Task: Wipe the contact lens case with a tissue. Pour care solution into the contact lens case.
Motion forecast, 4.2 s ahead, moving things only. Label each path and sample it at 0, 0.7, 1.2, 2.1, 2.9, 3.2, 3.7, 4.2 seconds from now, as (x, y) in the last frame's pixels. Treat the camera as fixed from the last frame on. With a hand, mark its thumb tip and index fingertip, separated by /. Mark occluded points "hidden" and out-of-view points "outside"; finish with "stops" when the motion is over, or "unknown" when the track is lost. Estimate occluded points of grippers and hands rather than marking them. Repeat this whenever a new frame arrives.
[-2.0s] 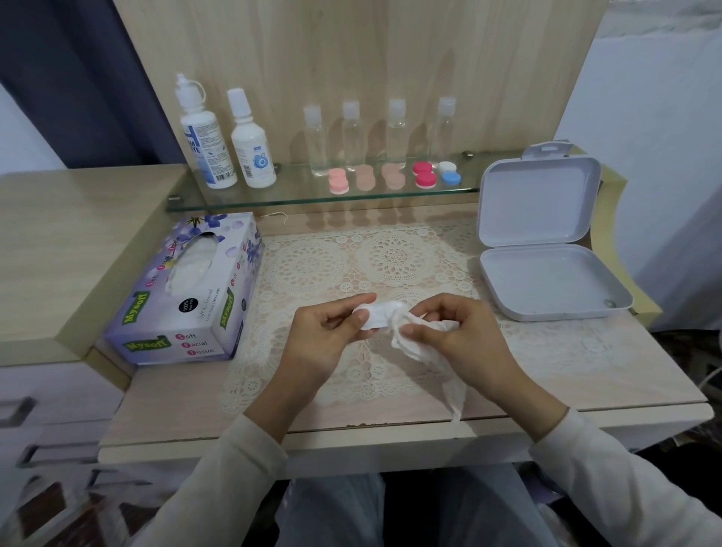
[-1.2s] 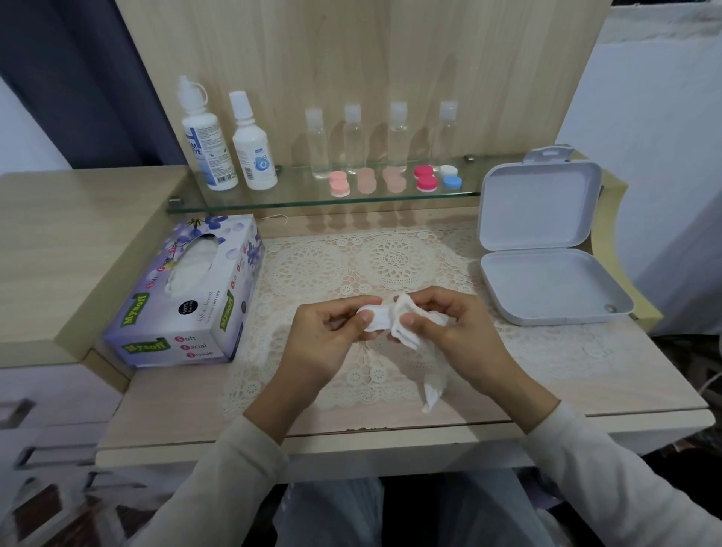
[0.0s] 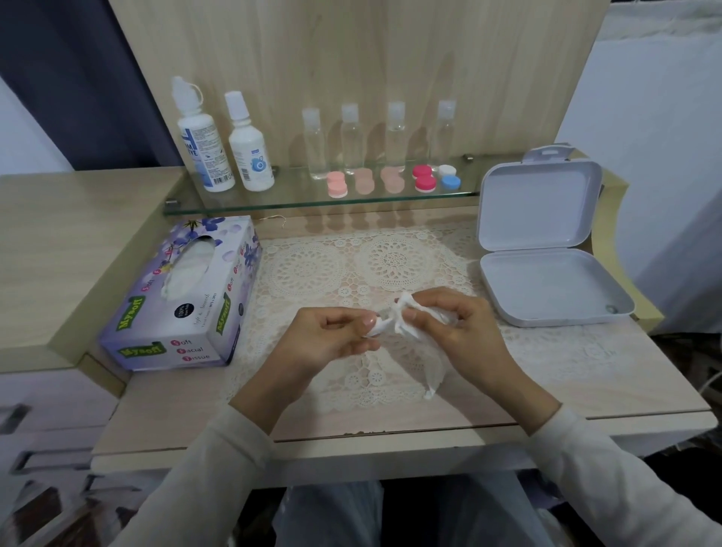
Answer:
white tissue: (417, 332) (467, 398) (434, 376) outside outside hidden hidden hidden
white contact lens case base: (384, 325) (377, 333) (374, 334) stops
left hand: (374, 319)/(380, 314) (373, 330)/(375, 312) (369, 330)/(368, 300) outside outside (88, 532)/(97, 521) (293, 359)/(299, 354) (287, 222)/(281, 209)
right hand: (402, 311)/(400, 302) (446, 351)/(431, 354) (438, 377)/(418, 353) (159, 541)/outside outside outside/(94, 537) (359, 349)/(349, 339) (405, 337)/(420, 294)

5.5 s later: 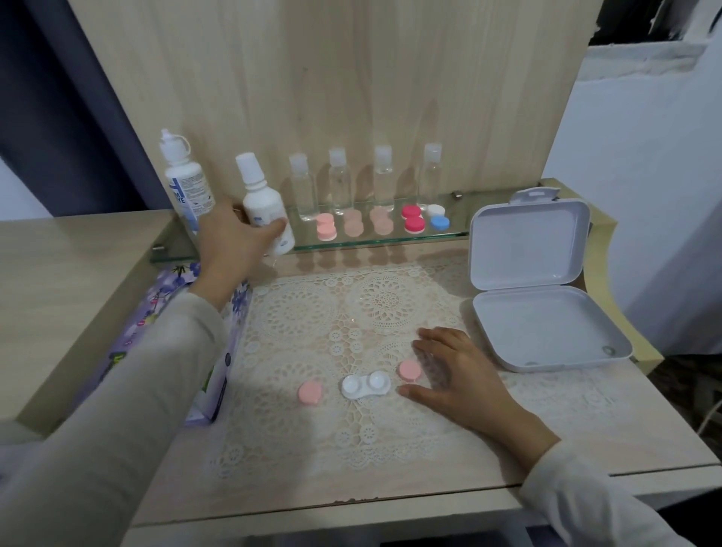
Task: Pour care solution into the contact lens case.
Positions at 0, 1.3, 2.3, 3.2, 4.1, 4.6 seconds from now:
small white solution bottle: (267, 219) (375, 331) (373, 331) (376, 333) (401, 357) (392, 355)
white bottle cap: (249, 168) (376, 299) (369, 289) (285, 367) stops
left hand: (284, 218)/(253, 207) (360, 295)/(392, 274) (389, 278)/(367, 282) (294, 368)/(293, 349) (368, 401)/(358, 386) (365, 400)/(357, 384)
right hand: (398, 388)/(408, 337) (365, 345)/(380, 303) (362, 343)/(378, 301) (361, 345)/(376, 314) (408, 374)/(389, 342) (410, 365)/(383, 340)

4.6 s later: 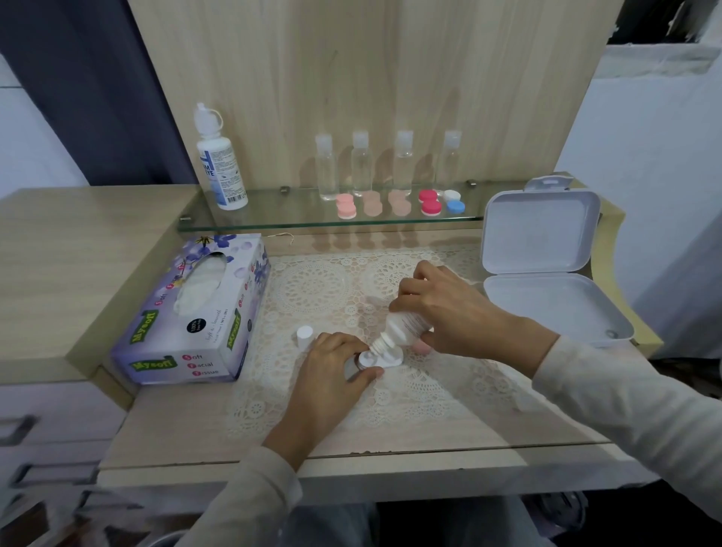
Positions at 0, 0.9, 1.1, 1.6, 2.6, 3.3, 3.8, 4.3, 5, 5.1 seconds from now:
small white solution bottle: (406, 327) (405, 326) (420, 324) (428, 320) (439, 326) (438, 349) stops
white bottle cap: (305, 335) (305, 335) (305, 335) (305, 335) (305, 335) (304, 334) (445, 282) (447, 302) stops
left hand: (379, 368)/(371, 354) (379, 368)/(372, 355) (379, 368)/(373, 356) (380, 370)/(371, 356) (381, 368)/(372, 351) (315, 336)/(308, 319) (457, 292)/(457, 264) (452, 318)/(478, 276) (448, 315)/(468, 287) (463, 318)/(465, 281)
right hand: (423, 337)/(398, 313) (421, 336)/(393, 313) (436, 328)/(406, 307) (447, 328)/(418, 306) (448, 339)/(426, 309) (419, 360)/(443, 315) (417, 359)/(438, 321) (420, 357)/(440, 324) stops

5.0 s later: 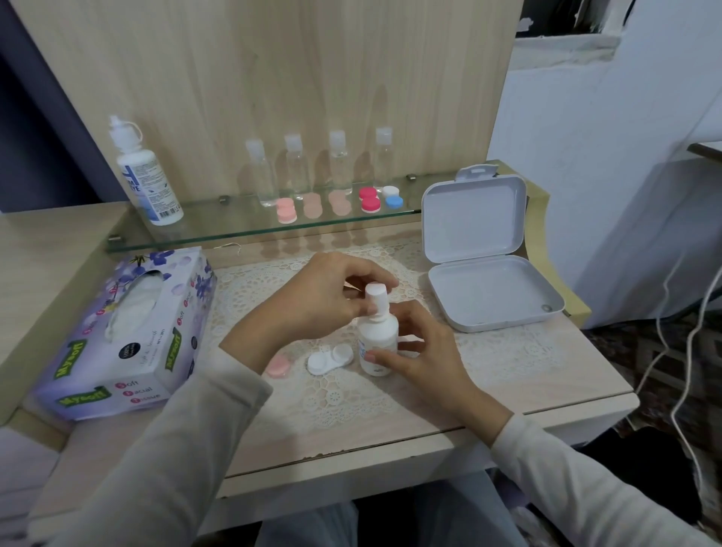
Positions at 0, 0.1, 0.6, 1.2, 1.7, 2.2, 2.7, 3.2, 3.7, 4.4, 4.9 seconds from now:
pink lens case cap: (278, 365) (278, 365) (278, 365) (275, 364) (274, 369) (288, 366) (315, 361) stops
small white solution bottle: (378, 342) (378, 343) (384, 340) (408, 267) stops
white bottle cap: (377, 297) (377, 293) (386, 292) (414, 227) stops
left hand: (385, 309)/(401, 280) (398, 310)/(398, 274) (354, 293)/(365, 272) (292, 370)/(288, 348) (296, 373)/(290, 362) (310, 372)/(305, 343) (329, 363)/(329, 339) (323, 368)/(329, 334) (330, 373)/(330, 342) (329, 369)/(324, 355) (334, 376)/(322, 347)
right hand: (364, 351)/(381, 317) (364, 351)/(382, 319) (368, 345)/(389, 305) (394, 269)/(415, 239) (403, 279)/(441, 224) (351, 354)/(343, 321) (336, 357)/(334, 337) (335, 361)/(338, 341) (337, 362)/(338, 343) (337, 362)/(338, 344) (351, 352)/(346, 327)

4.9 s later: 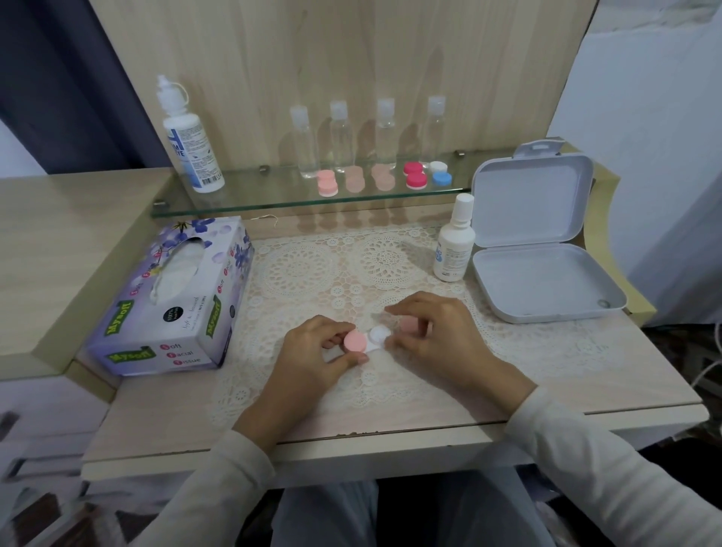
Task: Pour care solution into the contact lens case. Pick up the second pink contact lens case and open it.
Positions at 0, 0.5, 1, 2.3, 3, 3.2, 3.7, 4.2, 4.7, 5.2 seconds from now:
white contact lens case base: (369, 341) (384, 339) (383, 340) (381, 341) (373, 339) (361, 335) (309, 233) (300, 185) (299, 183) hidden
pink lens case cap: (355, 341) (371, 338) (370, 337) (368, 337) (367, 346) (360, 342) (306, 239) (299, 188) (298, 186) hidden
pink lens case cap: (411, 325) (416, 321) (394, 334) (391, 335) (377, 328) (362, 323) (310, 221) (301, 177) (301, 174) hidden
left hand: (370, 356)/(358, 326) (376, 347)/(374, 317) (383, 345)/(382, 324) (374, 343)/(377, 323) (371, 350)/(375, 326) (367, 344)/(362, 324) (311, 238)/(306, 220) (305, 187)/(293, 181) (304, 184)/(290, 174) (338, 194)/(332, 172)
right hand: (387, 333)/(384, 308) (412, 323)/(399, 309) (393, 334)/(375, 325) (401, 332)/(398, 330) (384, 336)/(383, 315) (389, 334)/(398, 296) (391, 345)/(398, 298) (388, 343)/(398, 307) stops

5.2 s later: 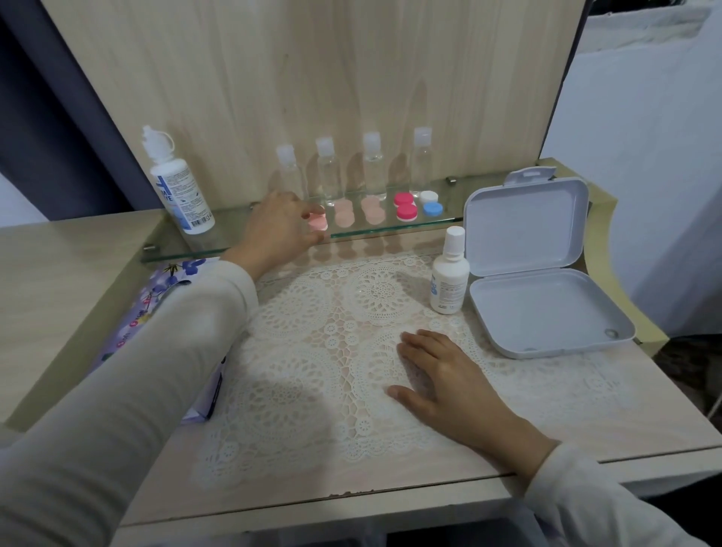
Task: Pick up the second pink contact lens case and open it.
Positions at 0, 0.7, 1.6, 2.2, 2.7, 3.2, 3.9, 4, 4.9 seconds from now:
pink and white contact lens case: (317, 219) (318, 218) (358, 373) (363, 377) stops
pink lens case cap: (318, 223) (319, 222) (347, 377) (351, 376) (355, 373) (354, 373) (355, 377) (351, 373) (325, 385)
left hand: (328, 229)/(322, 207) (327, 222)/(322, 208) (356, 393)/(361, 353) (346, 378)/(361, 355) (345, 374)/(361, 352) (363, 376)/(352, 355) (349, 383)/(360, 363) (356, 380)/(358, 353) (366, 392)/(354, 359)
right hand: (384, 388)/(394, 344) (385, 386)/(394, 342) (378, 398)/(391, 337) (372, 381)/(360, 364) (375, 381)/(366, 366) stops

